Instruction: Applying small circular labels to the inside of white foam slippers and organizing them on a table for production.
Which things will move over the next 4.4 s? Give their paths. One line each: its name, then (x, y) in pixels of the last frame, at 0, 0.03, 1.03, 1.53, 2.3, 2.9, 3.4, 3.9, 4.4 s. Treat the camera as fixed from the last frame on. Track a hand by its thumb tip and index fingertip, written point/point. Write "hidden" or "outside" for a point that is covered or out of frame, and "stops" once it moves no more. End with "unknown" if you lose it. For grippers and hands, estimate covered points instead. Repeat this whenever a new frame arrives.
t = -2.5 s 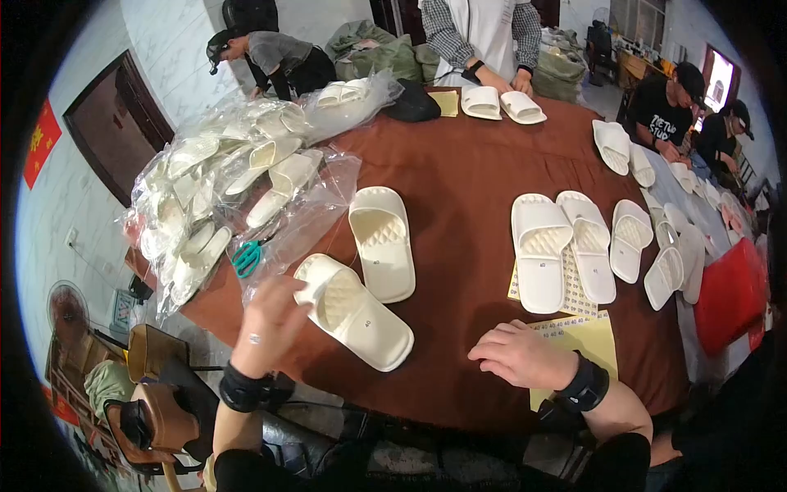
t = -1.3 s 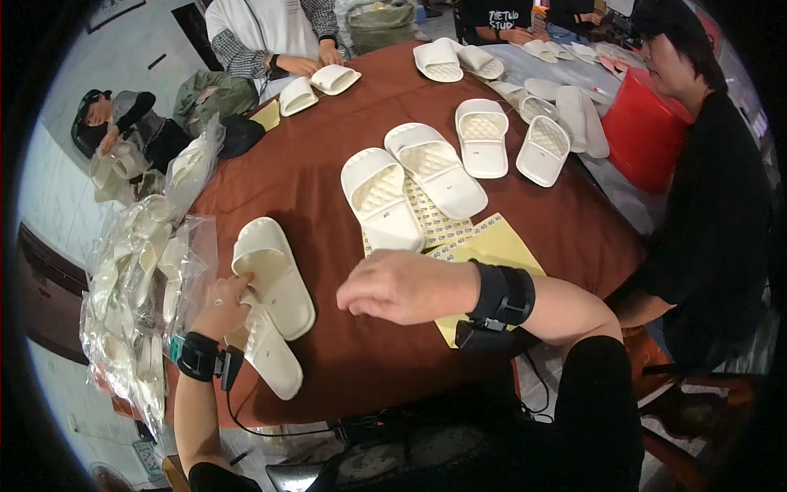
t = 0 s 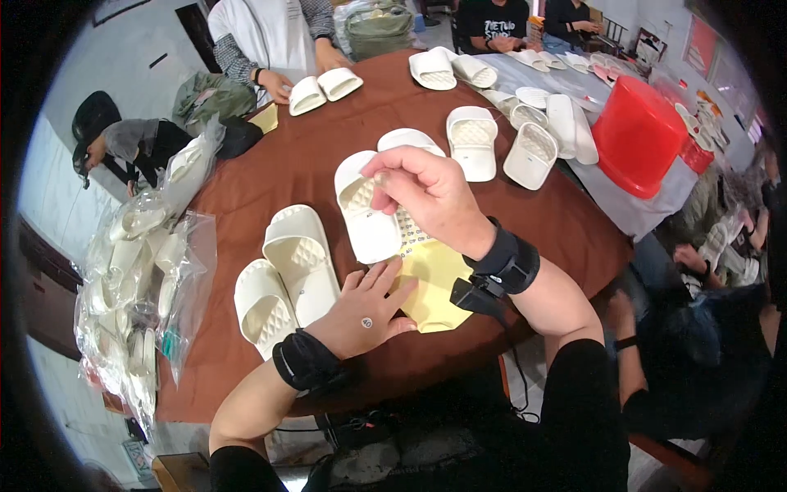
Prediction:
white foam slipper: (267, 314) (267, 314) (259, 327) (266, 312) (272, 304) stops
white foam slipper: (303, 264) (303, 264) (302, 271) (317, 282) stops
left hand: (411, 327)/(415, 280) (410, 328)/(412, 281) (324, 387)/(276, 350) (316, 373)/(284, 335) (351, 368)/(342, 339) unknown
right hand: (378, 178)/(363, 178) (377, 181)/(362, 181) (346, 329)/(317, 291) (363, 328)/(338, 298) (343, 315)/(334, 304) stops

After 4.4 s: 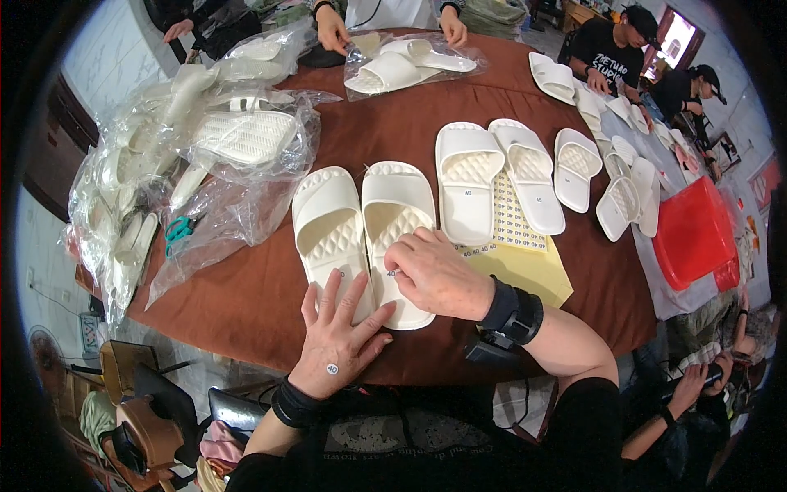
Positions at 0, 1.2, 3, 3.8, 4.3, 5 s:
small round size 40 label: (391, 273) (379, 271) (411, 273) stops
right hand: (401, 275)/(397, 268) (396, 275)/(381, 266) (415, 259)/(407, 253) stops

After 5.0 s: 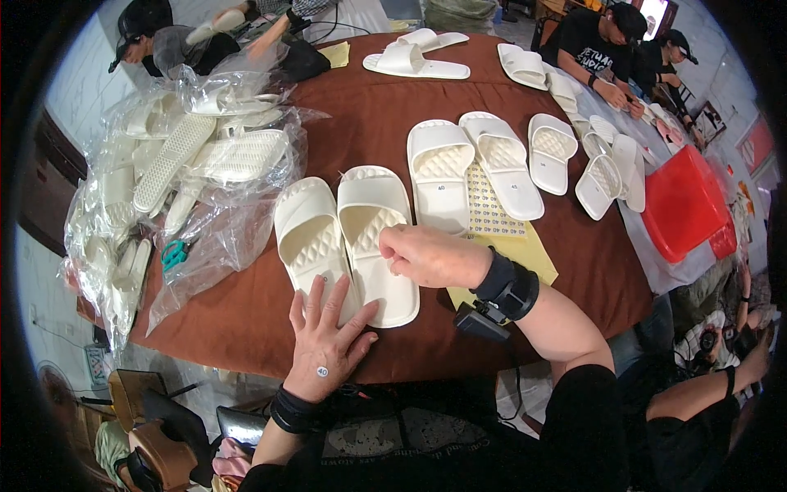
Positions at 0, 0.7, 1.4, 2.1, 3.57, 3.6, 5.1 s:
white foam slipper: (314, 248) (314, 248) (314, 248) (314, 248) (314, 248) (314, 248) (377, 240)
white foam slipper: (378, 245) (378, 245) (378, 245) (378, 245) (378, 245) (378, 245) (453, 199)
left hand: (369, 336)/(373, 305) (371, 338)/(374, 305) (372, 341)/(375, 307) (370, 341)/(374, 307) (344, 335)/(344, 324) (345, 336)/(344, 325) (299, 327)/(308, 320)
right hand: (392, 261)/(393, 254) (412, 262)/(404, 263) (431, 285)/(424, 287) (425, 285)/(420, 285) (415, 272)/(406, 274) (415, 271)/(406, 272) (402, 221)/(413, 213)

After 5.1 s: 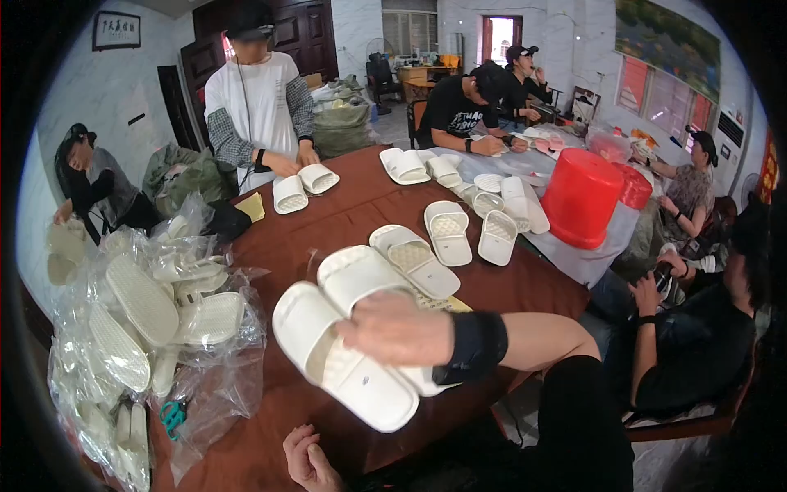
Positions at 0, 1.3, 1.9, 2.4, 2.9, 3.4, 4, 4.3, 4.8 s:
empty clear plastic bag: hidden (211, 365) (228, 337) (194, 282) (206, 233) (199, 295) (207, 403) (223, 430) (232, 434)
left hand: (309, 442)/(315, 435) (233, 412)/(214, 392) (240, 342)/(231, 337) (180, 267)/(182, 270) (126, 175)/(138, 175) (94, 320)/(106, 317) (163, 453)/(169, 449) (159, 471)/(168, 474) (172, 432)/(172, 425)
right hand: (355, 337)/(360, 329) (385, 410)/(354, 394) (395, 421)/(367, 404) (397, 408)/(375, 392) (400, 379)/(385, 363) (303, 332)/(271, 253) (199, 391)/(158, 367) (222, 426)/(186, 411) (240, 442)/(208, 436)

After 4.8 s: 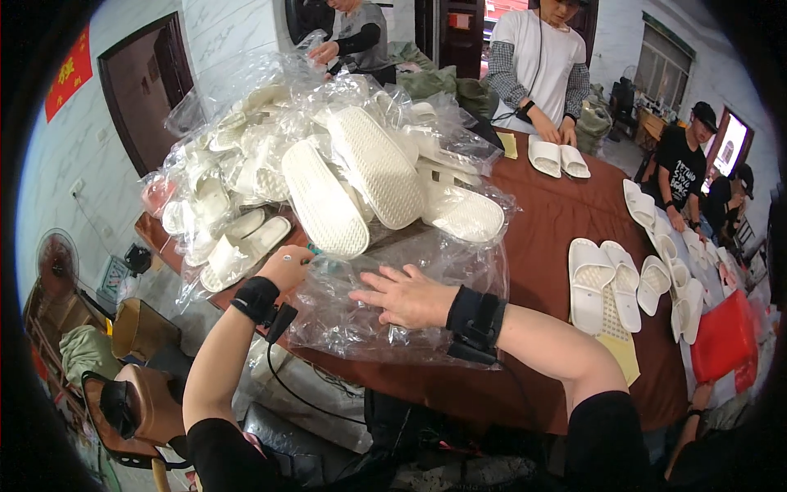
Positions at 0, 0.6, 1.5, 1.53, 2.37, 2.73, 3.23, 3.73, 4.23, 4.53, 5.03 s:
teal-handled scissors: (312, 258) (306, 256) (306, 282) (309, 284) (318, 286) (305, 289) stops
empty clear plastic bag: hidden hidden hidden hidden (236, 305) (236, 305) (236, 305) (220, 357) (373, 366) (354, 368) (375, 198)
left hand: (304, 265)/(308, 260) (290, 262)/(287, 260) (301, 294)/(293, 293) (312, 298)/(304, 294) (316, 295)/(310, 286) (298, 303)/(293, 296) (275, 312)/(227, 288) (246, 306)/(246, 298) (389, 393)/(401, 384) (397, 403)/(413, 387) (311, 311)/(301, 293)
right hand: (383, 321)/(354, 294) (386, 323)/(361, 304) (364, 312)/(344, 292) (363, 312)/(344, 291) (498, 216)/(505, 210) (477, 229)/(473, 226) (498, 232)/(496, 229) (514, 201)/(522, 179) (407, 327)/(385, 253) (389, 367)/(372, 342) (475, 232)/(464, 225)

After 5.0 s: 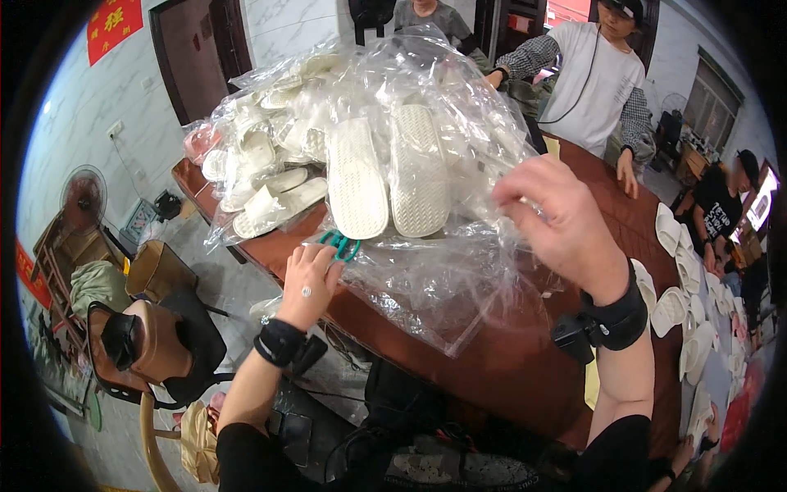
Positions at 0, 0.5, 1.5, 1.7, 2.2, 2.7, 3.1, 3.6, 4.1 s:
teal-handled scissors: (341, 246) (335, 249) (313, 183) (307, 184) (348, 232) (335, 222) (345, 234) stops
empty clear plastic bag: (430, 160) (386, 282) (370, 263) (366, 262) (392, 277) (407, 278) (407, 278) (395, 278) (400, 274)
bagged pair of white slippers: (486, 197) (486, 197) (486, 197) (486, 197) (486, 197) (486, 197) (489, 203) (497, 192) (585, 175)
left hand: (339, 269)/(333, 251) (335, 264)/(339, 253) (310, 159)/(315, 169) (298, 163)/(302, 170) (349, 252)/(346, 246) (334, 245)/(331, 237) (361, 261)/(369, 237) (417, 349)/(430, 323) (413, 351)/(427, 323)
right hand: (515, 209)/(506, 200) (449, 295)/(442, 292) (371, 275)/(370, 235) (366, 267)/(366, 230) (369, 262)/(366, 236) (524, 188)/(517, 179) (528, 214)/(524, 219) (533, 197)/(532, 193) (639, 179)/(635, 169)

